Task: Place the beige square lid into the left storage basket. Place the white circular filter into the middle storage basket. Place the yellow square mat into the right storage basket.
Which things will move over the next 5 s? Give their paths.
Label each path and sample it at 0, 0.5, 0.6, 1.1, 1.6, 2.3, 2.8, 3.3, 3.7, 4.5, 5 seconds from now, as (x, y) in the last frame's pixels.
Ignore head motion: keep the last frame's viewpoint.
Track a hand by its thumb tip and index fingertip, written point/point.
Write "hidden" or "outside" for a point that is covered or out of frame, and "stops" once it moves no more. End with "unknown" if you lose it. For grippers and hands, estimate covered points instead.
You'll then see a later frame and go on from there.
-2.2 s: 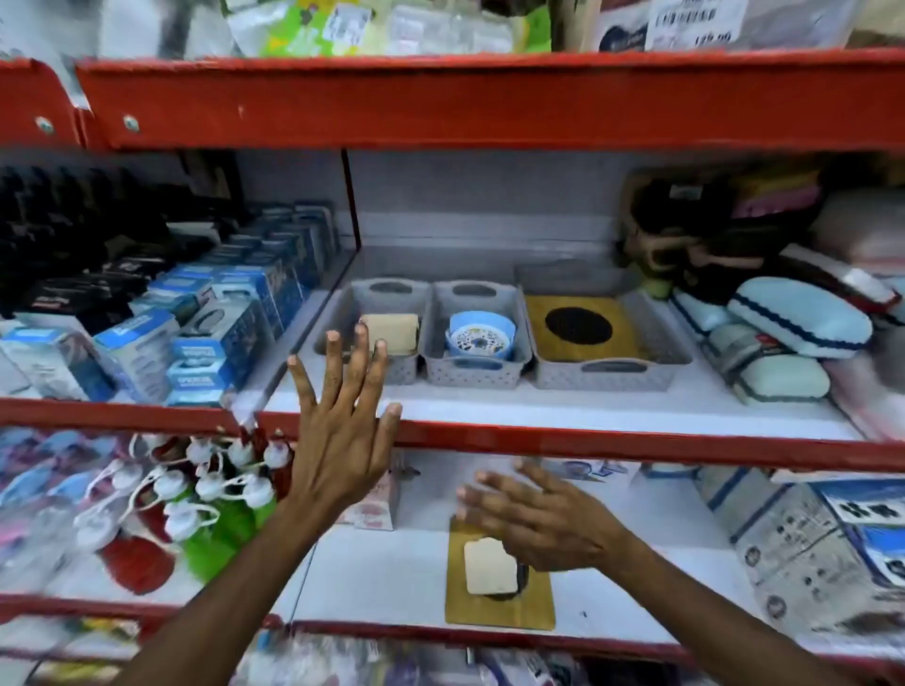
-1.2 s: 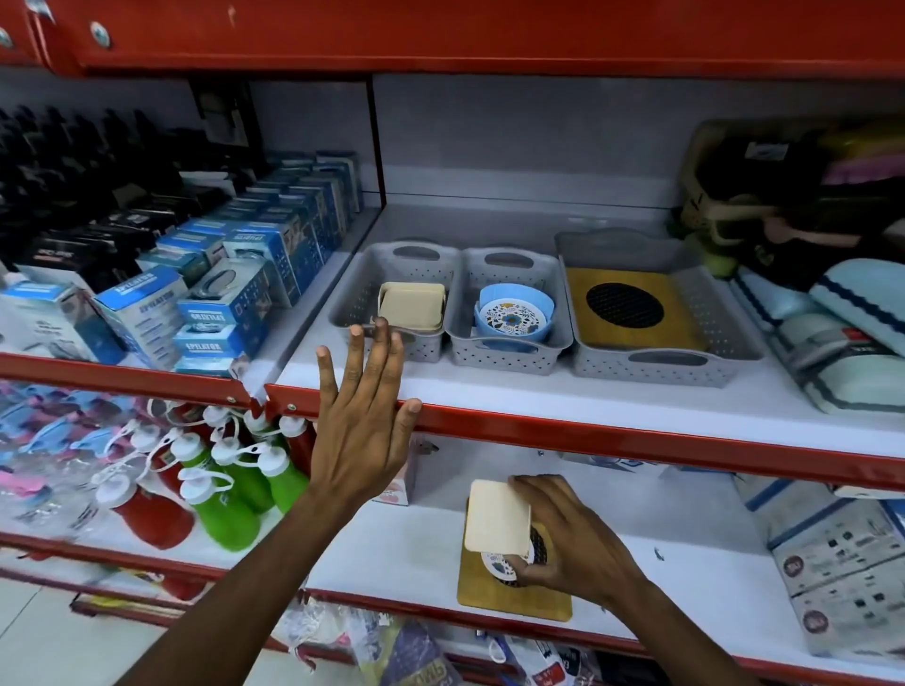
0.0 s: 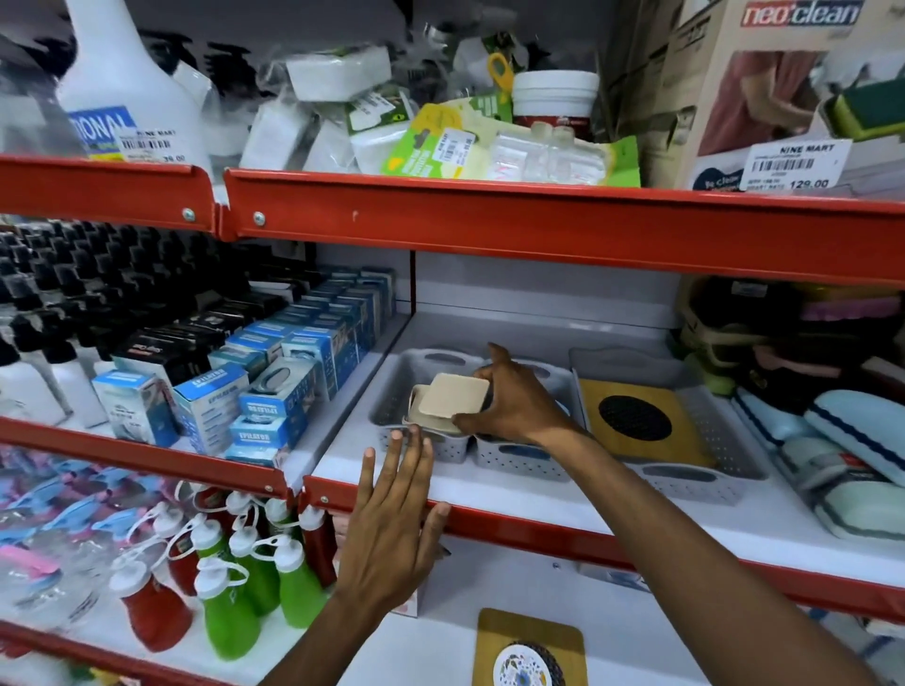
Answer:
beige square lid: (452, 396) (435, 406) stops
white patterned circular filter: (522, 670) (522, 670) (522, 670) (522, 670) (520, 679) (541, 606) (538, 472) (540, 400) (532, 417) stops
yellow square mat with black mesh center: (530, 661) (530, 661) (530, 661) (530, 661) (530, 661) (530, 661) (530, 661) (530, 661) (530, 661) (530, 661) (539, 679)
left hand: (442, 500)/(428, 441) (439, 497)/(425, 439) (439, 497)/(424, 439) (439, 498)/(423, 438) (440, 496)/(424, 438) (441, 496)/(423, 438) (443, 499)/(426, 442) (444, 501)/(427, 443) (444, 498)/(427, 442) (499, 652)/(500, 575) (505, 670)/(481, 661)
right hand: (451, 428)/(482, 359) (444, 409)/(460, 341) (454, 422)/(472, 347) (534, 653)/(502, 605) outside/(527, 636) (536, 655)/(566, 563) (517, 517)/(573, 435) (516, 431)/(560, 386) (523, 432)/(555, 397) (585, 654)/(566, 595) outside

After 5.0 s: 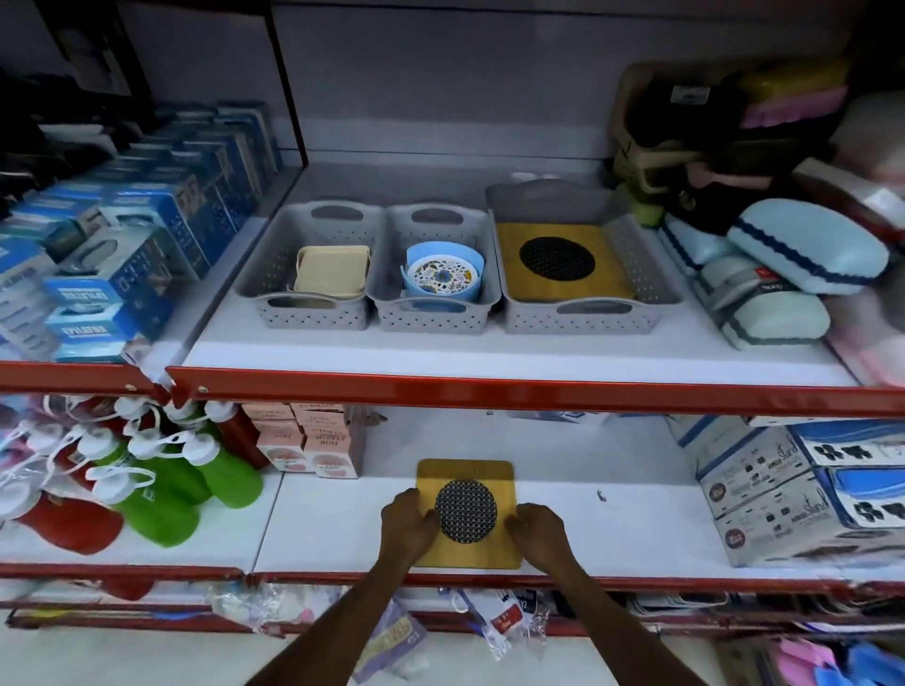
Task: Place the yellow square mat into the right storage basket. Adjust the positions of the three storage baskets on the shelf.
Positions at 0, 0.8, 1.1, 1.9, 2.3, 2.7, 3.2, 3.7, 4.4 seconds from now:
yellow square mat with black mesh center: (467, 511) (450, 432) (464, 330) (589, 215) (580, 222) (572, 235) (568, 244) (556, 253) (556, 253)
left hand: (439, 507)/(420, 502) (366, 452)/(357, 428) (365, 351)/(358, 311) (531, 249)/(533, 222) (533, 249)/(544, 253) (531, 246)/(529, 248) (556, 271)/(560, 276) (469, 230)/(489, 232) (416, 252)/(408, 286)
right hand: (513, 517)/(517, 519) (542, 448)/(544, 436) (572, 351)/(573, 330) (647, 232)/(643, 237) (633, 255)/(623, 248) (620, 270)/(603, 263) (602, 281)/(595, 282) (551, 263)/(531, 243) (465, 272)/(476, 301)

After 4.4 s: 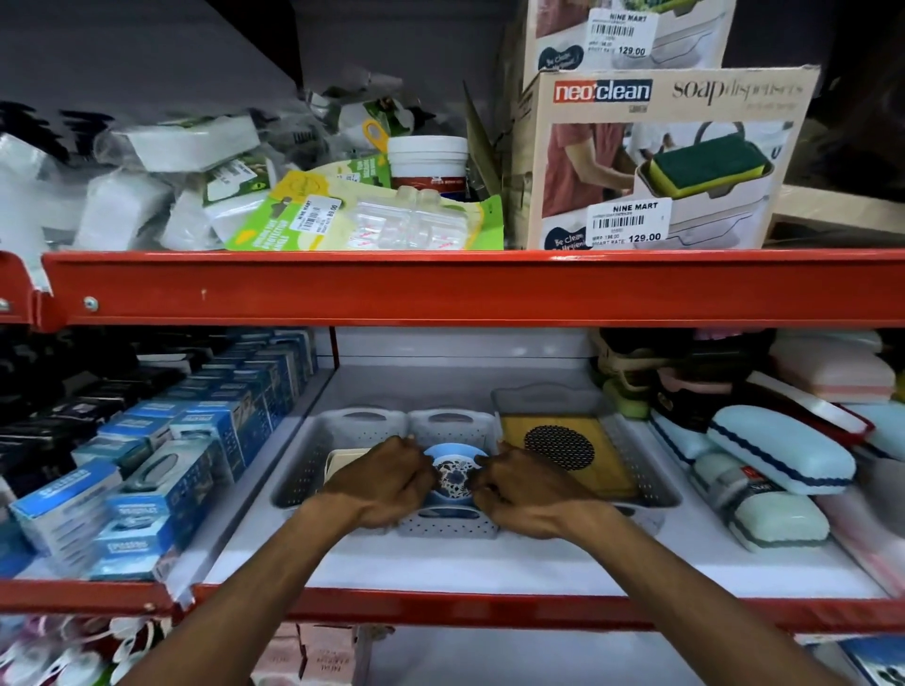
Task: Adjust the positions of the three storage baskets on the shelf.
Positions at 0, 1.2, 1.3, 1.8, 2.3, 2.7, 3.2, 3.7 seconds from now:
beige square lid: (344, 461) (332, 475) (332, 475) (325, 507) stops
white patterned circular filter: (454, 475) (437, 502) stops
small gray basket of beige lids: (337, 453) (337, 453) (337, 453) (339, 469) (330, 499) (324, 509) stops
small gray basket of round filters: (451, 474) (451, 474) (451, 474) (441, 465) (438, 501) (438, 511) (449, 519) (449, 519)
large gray basket: (577, 458) (577, 458) (577, 458) (577, 458) (577, 458) (577, 458) (576, 460) (593, 498)
left hand: (434, 464)/(426, 493) (307, 459)/(286, 492) (310, 464)/(288, 494) (347, 514)/(368, 494) (337, 554)/(357, 539) (331, 571)/(351, 563) (349, 565)/(363, 561) (350, 565)/(363, 563)
right hand: (478, 482)/(488, 504) (352, 484)/(381, 511) (353, 486)/(375, 510) (420, 517)/(419, 502) (424, 569)/(399, 553) (423, 582)/(401, 560) (571, 538)/(565, 524) (601, 604)/(563, 573)

